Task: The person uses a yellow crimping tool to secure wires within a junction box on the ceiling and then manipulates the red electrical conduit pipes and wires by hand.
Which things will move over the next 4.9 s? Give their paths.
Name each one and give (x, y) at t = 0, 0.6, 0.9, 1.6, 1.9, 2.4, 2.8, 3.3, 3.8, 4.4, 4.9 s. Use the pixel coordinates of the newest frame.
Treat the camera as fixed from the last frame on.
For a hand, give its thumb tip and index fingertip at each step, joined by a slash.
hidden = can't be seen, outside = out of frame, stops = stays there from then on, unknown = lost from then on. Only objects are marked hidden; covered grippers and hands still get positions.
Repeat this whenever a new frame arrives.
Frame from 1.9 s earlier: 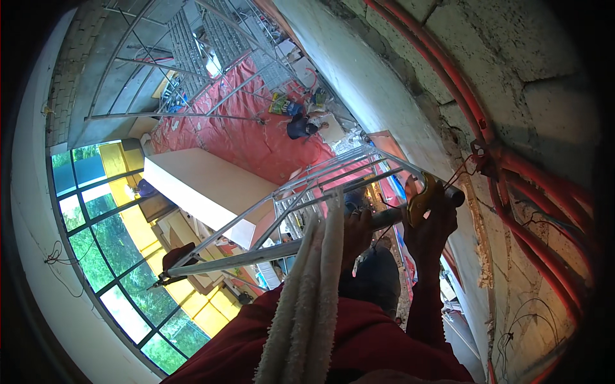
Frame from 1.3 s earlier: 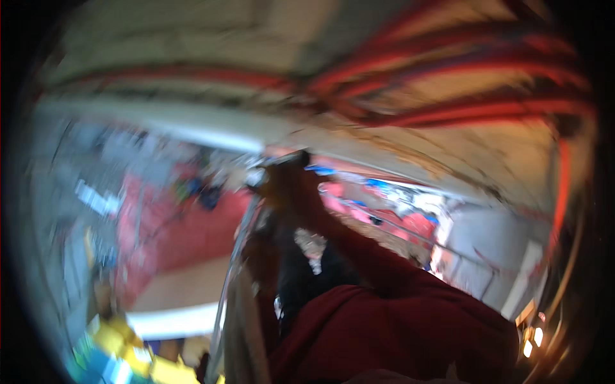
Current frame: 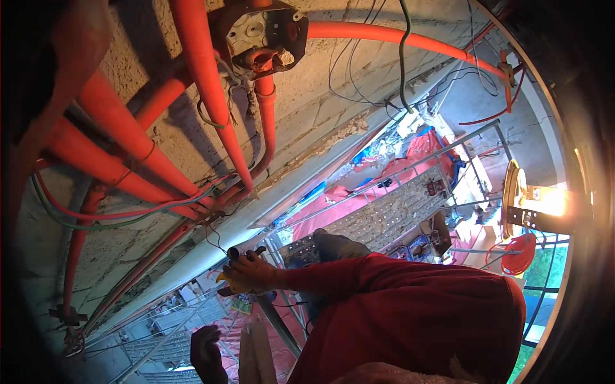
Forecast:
yellow pipe cutter with black handles: (234, 283) (235, 283) (234, 282) (334, 214) (351, 169) (358, 101) (374, 81) (352, 69) (299, 82) (295, 81) (306, 74)
left hand: (207, 326)/(190, 327) (293, 322)/(276, 314) (293, 318)/(275, 310) (356, 273)/(347, 238) (355, 170)/(330, 144) (390, 108)/(356, 86) (404, 83)/(377, 69) (338, 92)/(345, 94) (308, 111)/(302, 101) (274, 140)/(280, 116) (280, 110)/(296, 102)
right hand: (250, 289)/(226, 269) (248, 285)/(230, 268) (245, 284)/(226, 268) (335, 233)/(324, 220) (343, 207)/(336, 168) (358, 154)/(362, 119) (374, 125)/(379, 101) (373, 99)/(379, 82) (307, 134)/(310, 79) (290, 118)/(292, 102) (298, 119)/(307, 106)

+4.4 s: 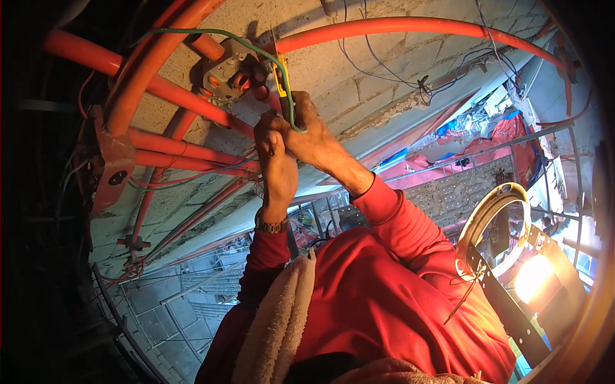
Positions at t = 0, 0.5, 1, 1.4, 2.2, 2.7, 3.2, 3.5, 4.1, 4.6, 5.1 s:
left hand: (261, 137)/(276, 113) (259, 118)/(281, 104) (266, 118)/(294, 108) (288, 103)/(282, 100) (263, 115)/(292, 101) (270, 39)/(263, 23) (270, 33)/(254, 24) (275, 31)/(265, 26) (291, 21)/(273, 26) (287, 18)/(269, 26) (293, 17)/(270, 22)
right hand: (274, 119)/(291, 98) (277, 121)/(302, 101) (280, 120)/(304, 97) (283, 114)/(301, 89) (282, 115)/(298, 89) (279, 128)/(312, 86) (272, 140)/(292, 111) (283, 131)/(289, 98) (284, 129)/(300, 103) (287, 122)/(301, 99) (286, 124)/(296, 97)

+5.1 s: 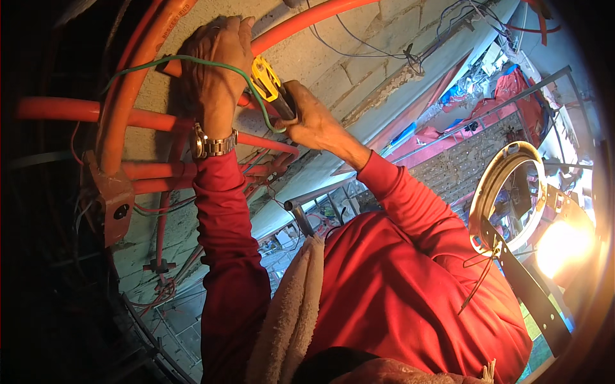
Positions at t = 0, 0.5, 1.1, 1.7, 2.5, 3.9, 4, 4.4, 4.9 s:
yellow pipe cutter with black handles: (267, 82) (267, 82) (267, 81) (268, 81) (269, 82) (351, 142) (358, 154) (347, 155) (346, 174)
long orange-red conduit pipe: (348, 3) (348, 3) (348, 3) (348, 3) (348, 3) (455, 87) (453, 87) (450, 102) (450, 102)
left hand: (255, 19)/(235, 30) (255, 20)/(236, 30) (254, 19)/(237, 27) (253, 19)/(234, 27) (252, 20)/(235, 27) (295, 115)/(288, 105) (334, 135)/(329, 125) (321, 152)/(320, 148) (342, 189)/(338, 180)
right hand: (277, 124)/(282, 95) (280, 121)/(294, 101) (272, 127)/(288, 94) (271, 130)/(283, 84) (276, 126)/(285, 81) (361, 165)/(364, 164) (358, 169)/(358, 168) (361, 182)/(353, 175) (362, 206)/(350, 192)

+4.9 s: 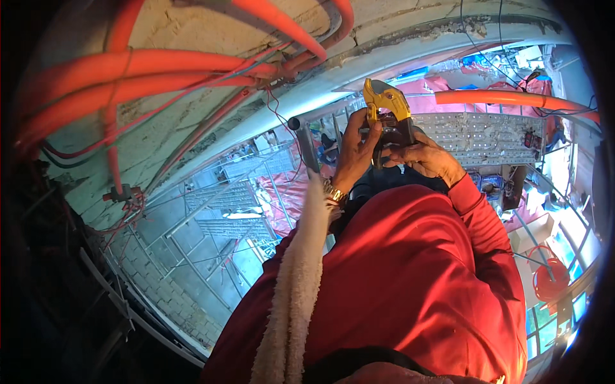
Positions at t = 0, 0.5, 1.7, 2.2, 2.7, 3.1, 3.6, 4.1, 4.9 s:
yellow pipe cutter with black handles: (388, 106) (376, 118) (391, 108) (374, 81) (359, 101) (356, 99) (370, 95) (377, 69) outside
left hand: (380, 124)/(372, 109) (329, 157)/(333, 144) (218, 308)/(226, 301) (343, 118)/(340, 99) (344, 144)/(344, 140) (131, 363)/(93, 351) (124, 378)/(102, 364) outside/(133, 359) (277, 81)/(284, 76)
right hand: (399, 154)/(385, 130) (385, 159)/(364, 134) (389, 140)/(378, 119) (383, 134)/(364, 96) (362, 145)/(346, 119) (362, 139)/(344, 109) (370, 141)/(362, 101) (372, 129)/(347, 78) (374, 34)/(361, 21)

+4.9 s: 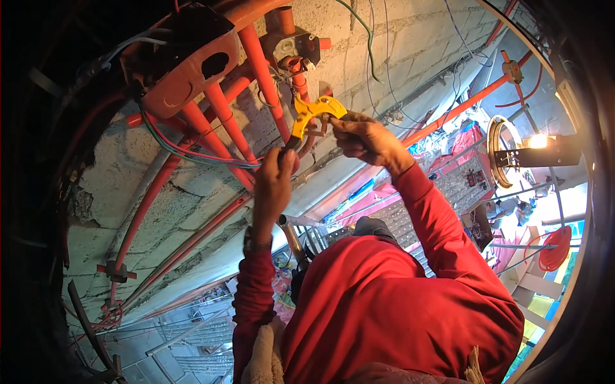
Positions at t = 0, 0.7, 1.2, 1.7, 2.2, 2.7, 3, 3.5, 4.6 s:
yellow pipe cutter with black handles: (315, 111) (298, 96) (299, 94) (302, 94) (304, 96) (300, 90) stops
left hand: (291, 153)/(290, 157) (300, 144)/(290, 140) (301, 149)/(296, 149) (290, 158)/(299, 158) (283, 156)/(297, 157) (284, 156)/(299, 155) (286, 154)/(301, 153) (284, 151)/(302, 154) (293, 138)/(296, 151)
right hand: (332, 125)/(324, 123) (304, 106)/(287, 110) (306, 93)/(285, 106) (309, 97)/(290, 110) (316, 95)/(289, 104) (314, 93)/(285, 99) (310, 94)/(288, 101) (311, 91)/(287, 101) (316, 81)/(289, 107)

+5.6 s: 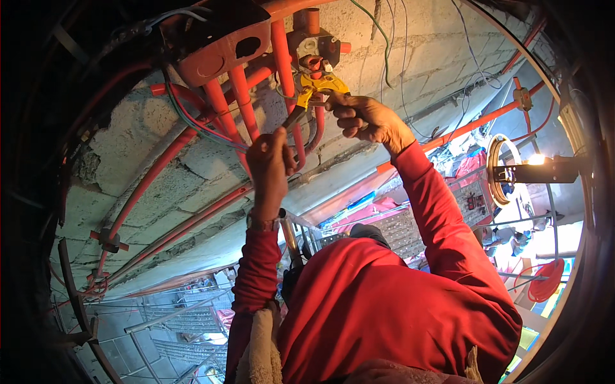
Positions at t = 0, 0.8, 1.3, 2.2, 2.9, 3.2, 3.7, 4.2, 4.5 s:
left hand: (284, 130)/(288, 145) (325, 132)/(323, 142) (276, 124)/(277, 140) (286, 129)/(289, 144) (316, 129)/(314, 142) (286, 128)/(286, 145) (318, 127)/(315, 144) (299, 128)/(298, 145) (318, 128)/(312, 144)
right hand: (337, 94)/(328, 103) (316, 88)/(303, 103) (329, 92)/(311, 103) (330, 90)/(311, 109) (318, 88)/(303, 106) (324, 89)/(300, 113) (316, 87)/(301, 103) (312, 94)/(296, 109) (312, 89)/(300, 101)

